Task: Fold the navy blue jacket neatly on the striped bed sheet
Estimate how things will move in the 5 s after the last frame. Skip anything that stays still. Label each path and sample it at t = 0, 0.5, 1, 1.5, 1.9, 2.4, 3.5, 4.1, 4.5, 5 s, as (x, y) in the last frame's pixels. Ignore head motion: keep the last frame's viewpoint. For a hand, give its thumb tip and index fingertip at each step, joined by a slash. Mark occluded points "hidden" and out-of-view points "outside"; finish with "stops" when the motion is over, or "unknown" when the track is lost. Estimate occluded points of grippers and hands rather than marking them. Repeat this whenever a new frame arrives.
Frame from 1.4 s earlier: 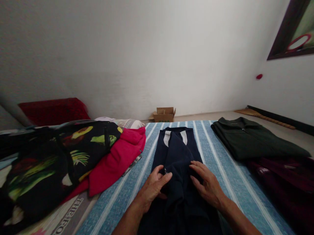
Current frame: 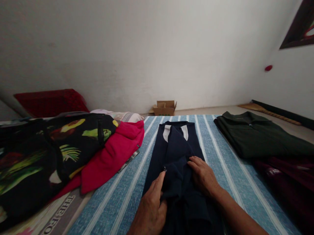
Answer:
left hand: (162, 199)/(165, 171) (156, 206)/(168, 184) (166, 209)/(170, 201) (157, 177)/(158, 175) (170, 163)/(165, 168) (171, 165)/(165, 160) (164, 162)/(164, 152) (166, 155)/(167, 155) (166, 157)/(162, 161) (164, 159)/(163, 162)
right hand: (196, 169)/(186, 164) (196, 170)/(188, 166) (195, 169)/(186, 165) (194, 174)/(184, 172) (193, 176)/(184, 173) (193, 176)/(184, 174) (193, 176)/(182, 173) (187, 175)/(181, 175) (192, 185)/(180, 181) (185, 195)/(180, 192)

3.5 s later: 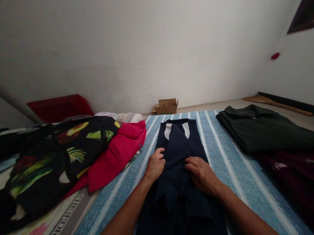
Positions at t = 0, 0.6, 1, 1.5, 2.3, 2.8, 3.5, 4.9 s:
left hand: (165, 160)/(166, 150) (167, 152)/(168, 153) (167, 154)/(164, 159) (165, 157)/(165, 160) (163, 156)/(166, 159) (164, 157)/(165, 159) (163, 157)/(163, 159) (180, 156)/(182, 150)
right hand: (194, 172)/(184, 170) (189, 172)/(183, 172) (193, 181)/(181, 178) (186, 191)/(182, 189) (180, 206)/(181, 193) (175, 206)/(183, 195) (173, 204)/(181, 197) (180, 183)/(182, 184)

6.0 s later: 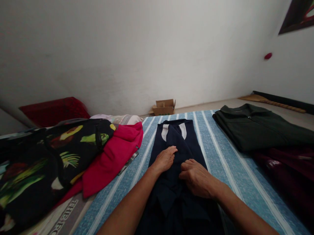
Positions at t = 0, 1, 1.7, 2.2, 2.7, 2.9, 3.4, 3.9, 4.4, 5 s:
navy blue jacket: (178, 168) (178, 167) (177, 165) (178, 164) (178, 165) (179, 166) (177, 174) (179, 182) (179, 185) (180, 186)
left hand: (173, 155)/(179, 151) (180, 162)/(179, 152) (182, 159)/(176, 149) (185, 149)/(175, 140) (188, 140)/(178, 134) (188, 140)/(179, 134) (180, 164)/(175, 152) unknown
right hand: (186, 180)/(185, 185) (182, 181)/(187, 185) (175, 193)/(179, 191) (172, 195)/(176, 189) (170, 199)/(175, 189) (170, 202)/(175, 191) (173, 204)/(176, 195) (177, 213)/(173, 201) (176, 208)/(174, 213) (174, 214)/(169, 213)

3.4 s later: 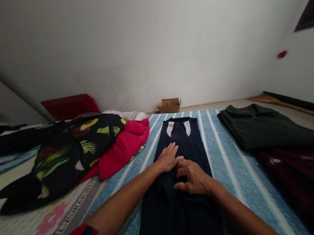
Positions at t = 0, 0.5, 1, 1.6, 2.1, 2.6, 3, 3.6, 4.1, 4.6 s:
navy blue jacket: (180, 165) (181, 171) (181, 174) (182, 175) (182, 177) stops
right hand: (175, 189)/(178, 183) (179, 197)/(175, 187) (178, 192)/(176, 196) (176, 197)/(172, 197) (177, 198)/(172, 197) (178, 197)/(172, 198) (178, 200)/(171, 198) (176, 200)/(173, 199) (177, 200)/(174, 200) (177, 200)/(174, 201)

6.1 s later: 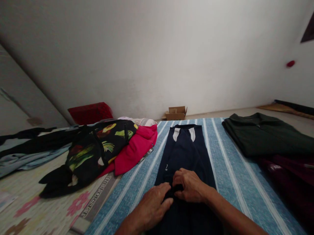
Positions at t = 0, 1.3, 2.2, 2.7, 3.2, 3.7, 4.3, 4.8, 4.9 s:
navy blue jacket: (184, 175) (185, 160) (185, 159) (186, 159) (186, 159) (186, 158) (186, 159) (184, 166) (183, 167)
left hand: (169, 202)/(172, 186) (198, 150)/(192, 141) (199, 140)/(193, 135) (199, 135)/(189, 130) (199, 136)/(189, 131) (199, 136)/(189, 130) (198, 134)/(190, 129) (189, 158)/(186, 150) (189, 159)/(186, 150)
right hand: (177, 195)/(176, 192) (173, 191)/(173, 185) (174, 193)/(174, 186) (174, 193)/(175, 187) (174, 192)/(174, 187) (174, 193)/(174, 186) (174, 192)/(175, 187) (174, 192)/(176, 187) (175, 192)/(176, 189)

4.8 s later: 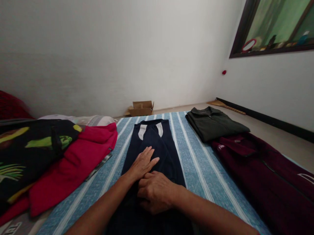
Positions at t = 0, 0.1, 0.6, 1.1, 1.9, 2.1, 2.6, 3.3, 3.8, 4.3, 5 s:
navy blue jacket: (152, 170) (152, 172) (151, 176) (150, 176) (151, 176) (150, 177) (151, 177) (151, 178) (151, 178) (152, 174) (154, 174)
left hand: (157, 160)/(154, 151) (158, 161)/(154, 152) (157, 160)/(155, 154) (147, 177)/(153, 170) (149, 177)/(154, 170) (148, 178)/(154, 170) (151, 177)/(154, 170) (154, 176)/(154, 169) (155, 172)/(156, 168) (153, 172)/(156, 163) unknown
right hand: (141, 207)/(143, 201) (142, 208)/(143, 202) (144, 203)/(146, 200) (142, 207)/(144, 200) (150, 196)/(153, 188) (151, 196)/(153, 189) (151, 196)/(152, 188) (152, 197)/(152, 187) (153, 195)/(154, 191) (152, 194)/(154, 182) (151, 189)/(160, 176)

